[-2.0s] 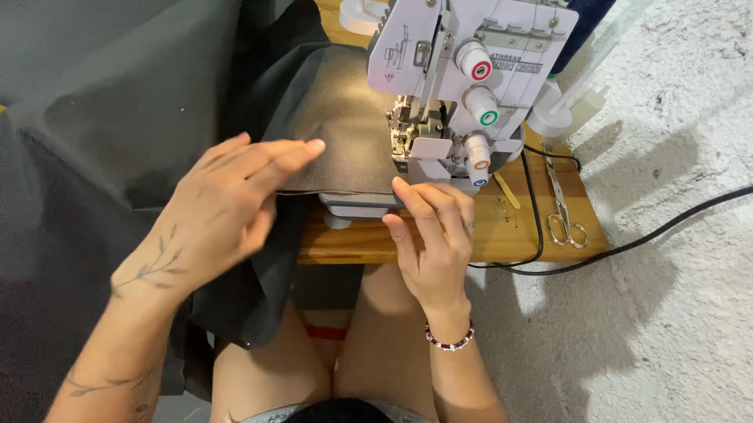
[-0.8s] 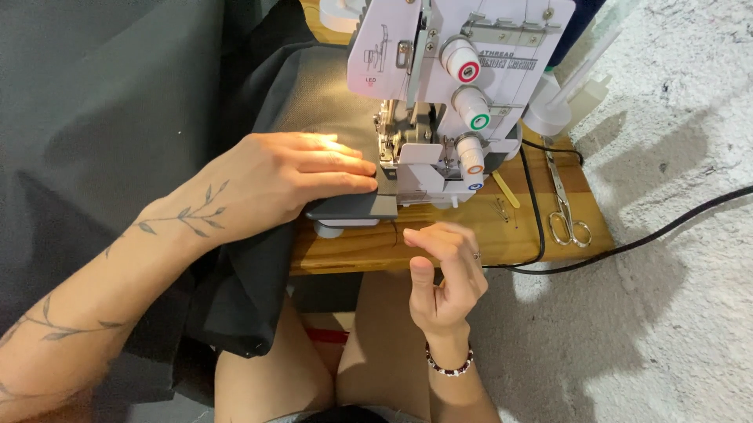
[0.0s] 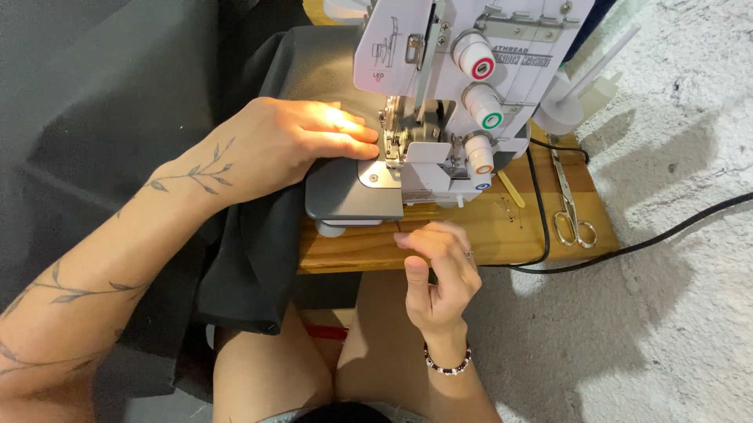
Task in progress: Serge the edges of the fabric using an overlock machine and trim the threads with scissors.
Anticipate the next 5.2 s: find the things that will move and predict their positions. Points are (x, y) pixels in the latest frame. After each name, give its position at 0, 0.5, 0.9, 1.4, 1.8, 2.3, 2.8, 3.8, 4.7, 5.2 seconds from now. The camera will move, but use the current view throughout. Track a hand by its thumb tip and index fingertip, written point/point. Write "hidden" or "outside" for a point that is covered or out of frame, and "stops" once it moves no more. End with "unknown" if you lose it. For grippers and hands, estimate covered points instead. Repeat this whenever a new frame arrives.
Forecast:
large black fabric: (165, 129) (166, 124) (168, 126) (164, 128) (168, 137) (162, 122) (190, 137) (184, 116) (113, 134) (121, 167)
left hand: (320, 140)/(369, 153) (331, 131)/(372, 136) (331, 128)/(376, 132) (350, 132)/(362, 134) (367, 165)/(326, 166) (343, 72)/(337, 83) (369, 195)/(361, 220) (276, 157)/(340, 144) (305, 168)/(316, 150) (341, 196)/(327, 180)
right hand: (416, 261)/(403, 246) (410, 260)/(395, 244) (405, 260)/(390, 246) (397, 262)/(381, 249) (391, 254)/(377, 246) (375, 245)/(363, 250) (390, 259)/(402, 239) (401, 187)/(406, 180) (383, 77)/(343, 8) (388, 61)/(363, 27)

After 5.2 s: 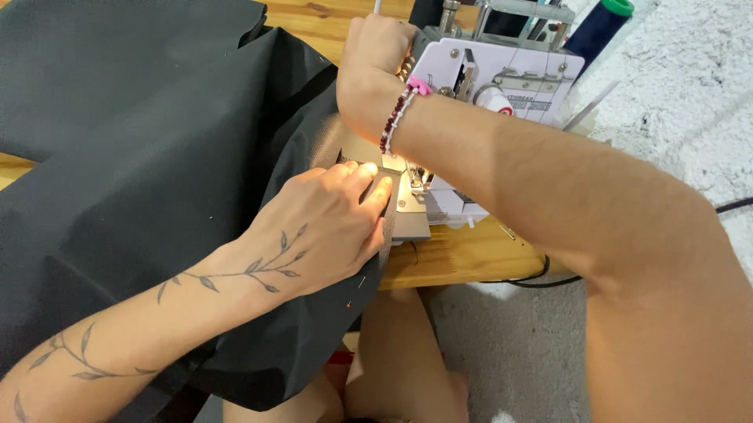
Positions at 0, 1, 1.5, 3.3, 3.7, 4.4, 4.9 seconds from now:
large black fabric: (200, 194) (212, 218) (261, 226) (240, 168) (265, 185) (259, 197) (258, 192)
left hand: (385, 216)/(370, 202) (400, 236)/(390, 216) (434, 250)/(400, 220) (407, 232)/(409, 187) (409, 233)/(419, 200) (411, 228)/(420, 197) (411, 209)/(413, 180)
right hand: (403, 99)/(381, 70) (415, 310)/(393, 292) (406, 363)/(395, 354) unknown

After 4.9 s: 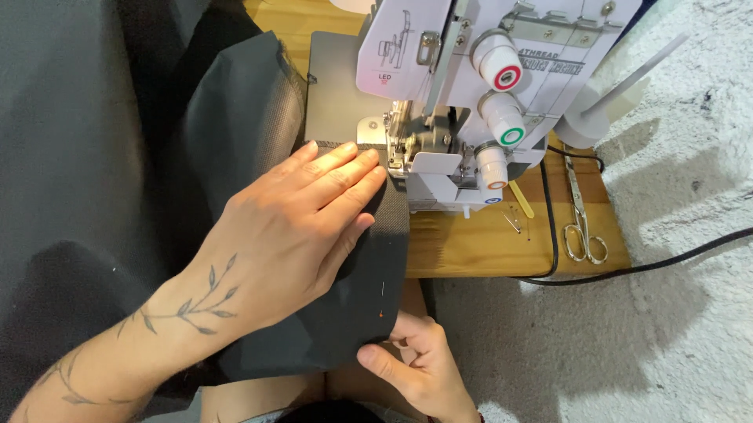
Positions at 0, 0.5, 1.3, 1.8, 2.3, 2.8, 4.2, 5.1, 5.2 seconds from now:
large black fabric: (174, 182) (178, 176) (181, 173) (183, 165) (188, 153) (173, 162) (83, 355) (52, 359) (52, 359)
orange-headed sewing pin: (382, 303) (382, 303) (382, 303) (382, 303) (382, 303) (382, 303) (510, 225) hidden hidden
left hand: (372, 218)/(382, 176) (370, 203)/(378, 159) (368, 171)/(380, 134) (369, 154)/(380, 120) (361, 132)/(375, 122) (360, 167)/(352, 168) (336, 299)/(341, 237) (261, 243)/(240, 156) (283, 244)/(255, 159)
right hand: (362, 349)/(355, 336) (365, 340)/(355, 329) (372, 316)/(362, 302) (375, 300)/(367, 289) (379, 281)/(369, 270) (406, 245)/(415, 228) (519, 240)/(517, 238) (315, 341)/(328, 332) (298, 324)/(312, 307)

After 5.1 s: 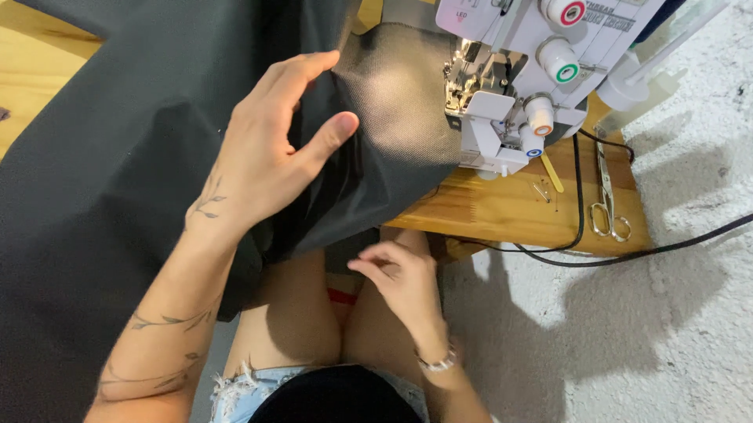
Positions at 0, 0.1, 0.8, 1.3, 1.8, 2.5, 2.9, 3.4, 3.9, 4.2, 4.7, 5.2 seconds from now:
large black fabric: (182, 182) (182, 182) (148, 188) (204, 197) (166, 286) (254, 298) (261, 258) (270, 243) (277, 218) (269, 212) (269, 192) (269, 160)
left hand: (353, 119)/(338, 56) (365, 129)/(351, 58) (374, 132)/(376, 77) (432, 176)/(440, 145) (373, 141)/(368, 96) (443, 237)/(440, 186) (441, 228)/(440, 176) (440, 211)/(441, 157) (441, 190)/(440, 133) (444, 176)/(440, 126) (442, 154)/(439, 107) (436, 124)/(437, 90)
right hand: (353, 263)/(366, 258) (337, 251)/(350, 241) (326, 336)/(362, 353) (369, 388)/(369, 390) outside/(375, 398) outside/(381, 399) outside/(379, 352) outside/(371, 376) (390, 398)/(376, 364) (395, 381)/(383, 349) (398, 361)/(390, 327) (399, 337)/(391, 305)

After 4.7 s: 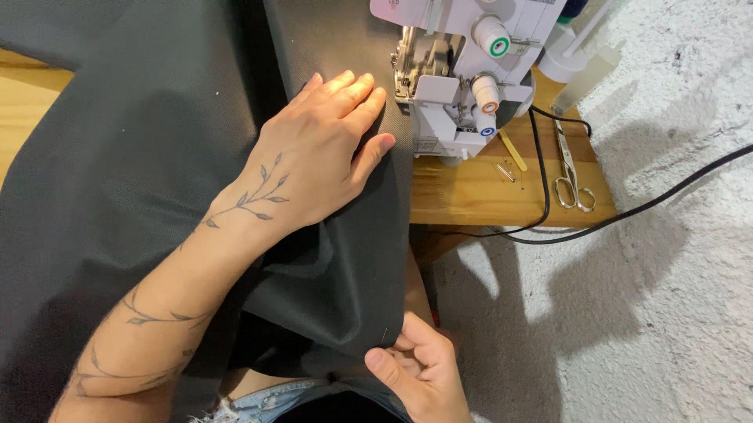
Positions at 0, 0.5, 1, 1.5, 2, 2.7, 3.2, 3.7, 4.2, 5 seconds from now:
large black fabric: (198, 182) (196, 160) (203, 134) (208, 118) (208, 111) (204, 111) (205, 104) (211, 98) (223, 140) (225, 145)
left hand: (388, 137)/(380, 91) (379, 108)/(378, 76) (376, 86)/(370, 75) (374, 69)/(372, 59) (373, 51)/(375, 45) (369, 37)/(375, 35) (373, 21)/(383, 18) (367, 23)/(379, 13) (371, 146)/(386, 111) (366, 137)/(385, 110)
right hand: (370, 351)/(362, 320) (368, 326)/(360, 297) (373, 301)/(368, 290) (378, 279)/(371, 270) (381, 259)/(375, 249) (385, 226)/(378, 209) (388, 208)/(383, 188) (388, 198)/(385, 178) (366, 244)/(388, 256) (374, 273)/(366, 258)

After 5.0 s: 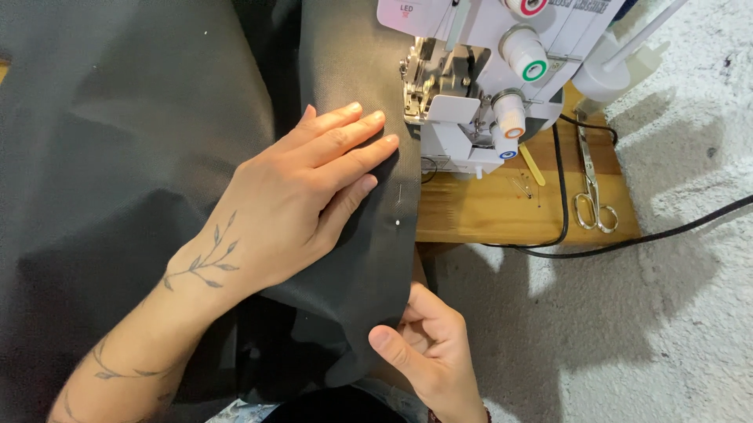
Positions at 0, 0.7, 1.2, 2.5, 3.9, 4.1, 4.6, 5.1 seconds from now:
large black fabric: (200, 188) (202, 178) (200, 168) (205, 174) (192, 212) (188, 208) (187, 199) (192, 186)
white-headed sewing pin: (399, 204) (399, 204) (399, 204) (401, 158) hidden hidden hidden hidden
left hand: (369, 178)/(392, 143) (389, 163)/(393, 111) (394, 138)/(393, 92) (382, 175)/(397, 141) (357, 214)/(367, 158) (350, 211)/(367, 160) (333, 185)/(371, 160) (332, 168)/(370, 143)
right hand: (376, 327)/(367, 302) (379, 303)/(376, 287) (386, 289)/(383, 265) (411, 172)/(409, 174) (338, 307)/(344, 297) (352, 364)/(360, 363) (373, 352)/(379, 369) (387, 328)/(393, 353)

